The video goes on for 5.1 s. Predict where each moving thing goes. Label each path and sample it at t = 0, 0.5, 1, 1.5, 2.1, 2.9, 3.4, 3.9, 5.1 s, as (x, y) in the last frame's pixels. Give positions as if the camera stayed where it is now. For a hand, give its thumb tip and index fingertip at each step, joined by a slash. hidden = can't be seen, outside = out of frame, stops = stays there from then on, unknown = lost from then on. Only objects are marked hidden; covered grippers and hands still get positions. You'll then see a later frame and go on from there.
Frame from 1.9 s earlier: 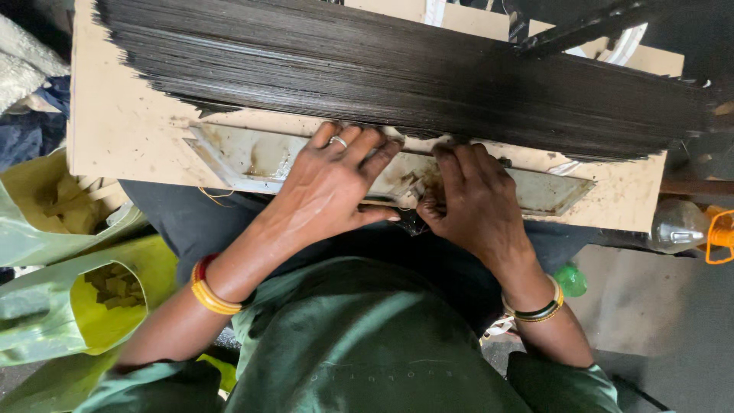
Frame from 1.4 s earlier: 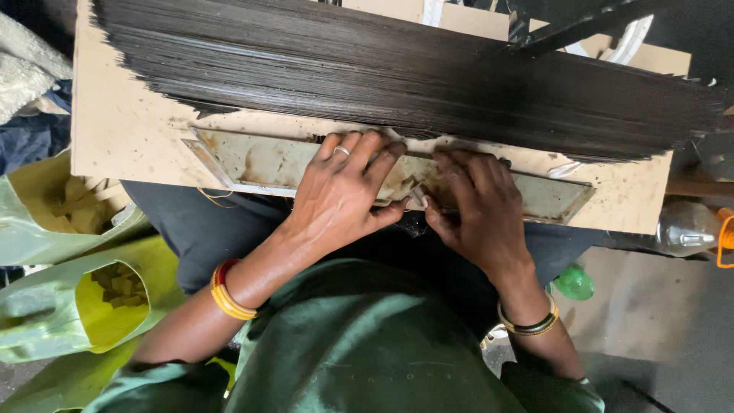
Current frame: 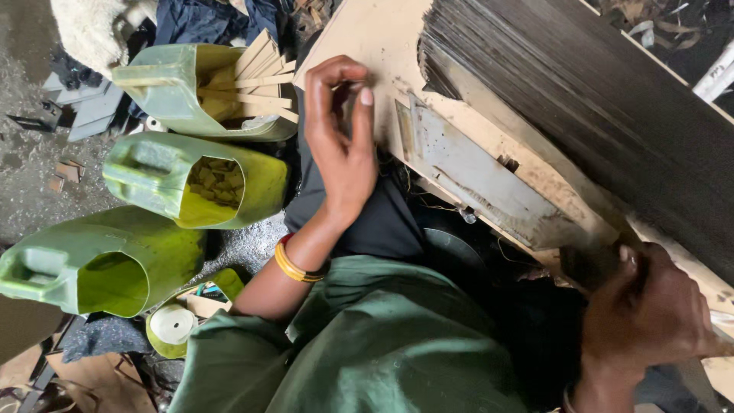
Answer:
dark-handled knife: hidden hidden hidden hidden hidden hidden (731, 351) (724, 330) (705, 333)
thin notched metal strip: (562, 184) (552, 180) (548, 173) (554, 176) (590, 215) (593, 206) (587, 207) stops
left hand: (371, 95)/(366, 74) (408, 94)/(413, 62) (419, 73)/(411, 64) (414, 75)/(408, 64) (543, 220)/(580, 201) (559, 203)/(593, 195) (556, 205)/(575, 199) (560, 204)/(569, 202) (559, 208)/(574, 197)
right hand: (629, 261)/(633, 257) (627, 266)/(629, 261) (623, 242)/(631, 240) (624, 242)/(632, 235) (605, 253)/(624, 246) outside (689, 313)/(703, 308) (675, 279)/(672, 279) (655, 295)/(672, 301)

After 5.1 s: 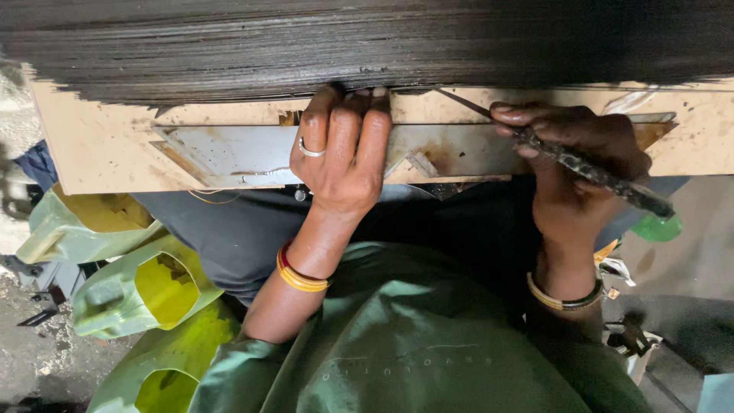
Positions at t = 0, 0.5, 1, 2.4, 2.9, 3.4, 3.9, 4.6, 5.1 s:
thin notched metal strip: (413, 143) (413, 143) (413, 143) (414, 136) (419, 142) (403, 160) (411, 133) (402, 131) (425, 119)
left hand: (383, 110)/(379, 91) (387, 103)/(384, 98) (382, 170)/(360, 121) (397, 175)/(382, 114) (385, 180)/(397, 138) (350, 181)/(363, 151) (348, 165)/(372, 121) (355, 168)/(367, 121) (386, 146)/(410, 108)

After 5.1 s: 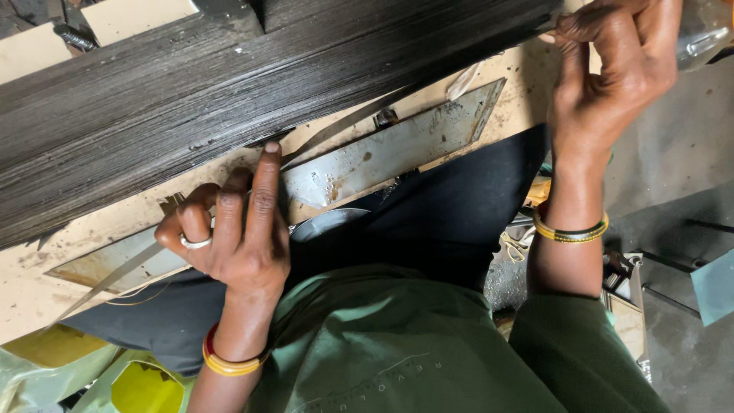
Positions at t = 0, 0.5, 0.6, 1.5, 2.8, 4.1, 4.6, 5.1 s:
thin notched metal strip: (296, 154) (303, 148) (303, 146) (277, 126) (244, 140) hidden hidden hidden
thin notched metal strip: (307, 184) (307, 184) (307, 184) (307, 184) (307, 184) (307, 184) (295, 173) (297, 179)
left hand: (265, 193)/(266, 154) (273, 186)/(271, 141) (271, 185)/(270, 139) (252, 158)/(237, 143) (238, 180)/(226, 151) (139, 212)/(124, 206) (304, 221)/(257, 156) (298, 218)/(254, 170)
right hand: (573, 43)/(573, 37) (575, 45)/(583, 39) (583, 47)/(584, 36) (541, 54)/(550, 24) outside (453, 65)/(448, 77) (333, 192)/(321, 139) (323, 189)/(312, 146)

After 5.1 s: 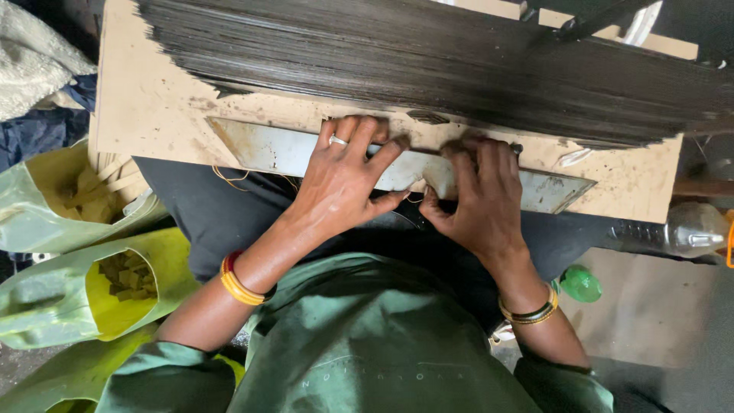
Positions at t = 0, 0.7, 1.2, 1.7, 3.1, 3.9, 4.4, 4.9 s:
thin notched metal strip: (415, 168) (421, 177) (373, 163) (367, 121) (379, 108) (417, 118) (417, 121) (446, 120)
left hand: (400, 195)/(401, 141) (379, 186)/(414, 161) (241, 144)/(241, 122) (184, 89)/(168, 67) (150, 78)/(128, 72) (161, 113)/(166, 94) (189, 112)/(192, 101) (402, 136)/(417, 111)
right hand: (428, 186)/(449, 149) (449, 178)/(452, 174) (465, 177)/(462, 173) (471, 165)/(473, 157) (456, 130)/(452, 118) (478, 134)/(471, 120) (486, 137)/(482, 130) (465, 122)/(482, 119)

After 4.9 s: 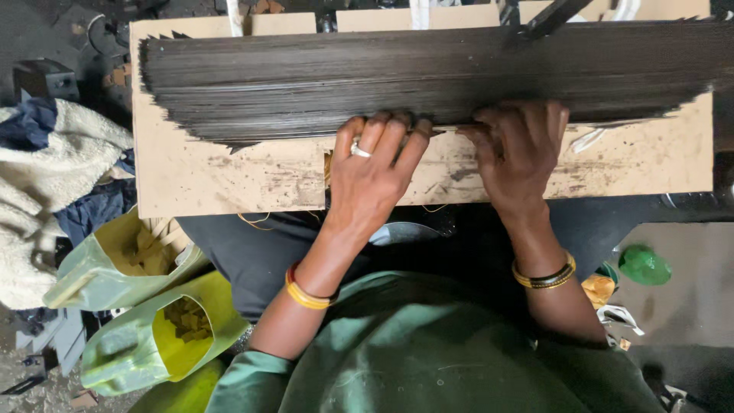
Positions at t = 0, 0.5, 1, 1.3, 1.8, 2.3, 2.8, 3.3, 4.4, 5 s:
dark-handled knife: (559, 13) (552, 95) (546, 165) (506, 196) (521, 177) (698, 214) (629, 114) (551, 2) stops
thin notched metal strip: (445, 127) (427, 129) (428, 133) (428, 134) (427, 135) (435, 131) hidden hidden hidden hidden
left hand: (405, 151)/(414, 125) (400, 138)/(413, 119) (403, 142)/(418, 122) (407, 142)/(419, 121) (406, 154)/(413, 139) (420, 148)/(420, 146) (318, 161)/(315, 122) (302, 161)/(298, 136) (299, 150)/(299, 147) (294, 159)/(294, 138)
right hand: (467, 124)/(483, 118) (655, 32)/(694, 1) (529, 168)/(540, 160) (489, 185)/(500, 183) (491, 173)/(491, 173) (681, 214)/(677, 199) (546, 30)/outside (558, 142)/(549, 133) (554, 153)/(552, 151) (540, 144)/(544, 143)

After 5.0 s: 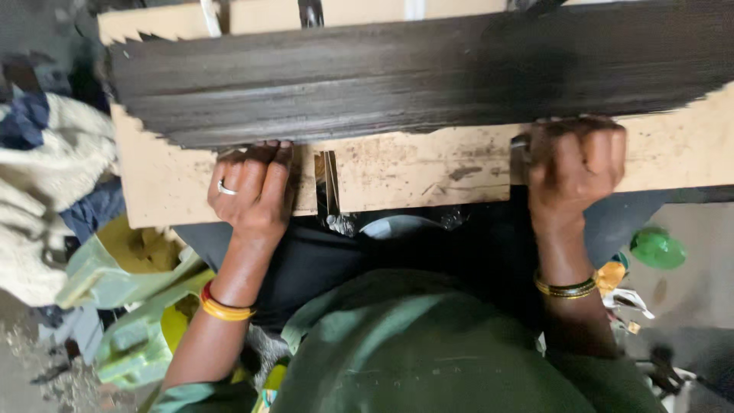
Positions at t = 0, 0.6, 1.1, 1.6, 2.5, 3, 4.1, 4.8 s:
bundle of notched metal strips: hidden (576, 225) (551, 178) (563, 177) outside (433, 189) (434, 177) (436, 173)
left hand: (284, 160)/(282, 138) (317, 175)/(320, 159) unknown
right hand: (547, 133)/(551, 133) (617, 242)/(620, 243) (555, 195)/(577, 193) (574, 197)/(571, 200) (671, 262)/(717, 261) (518, 214)/(549, 159) (457, 189)/(461, 157) (468, 178)/(468, 169)

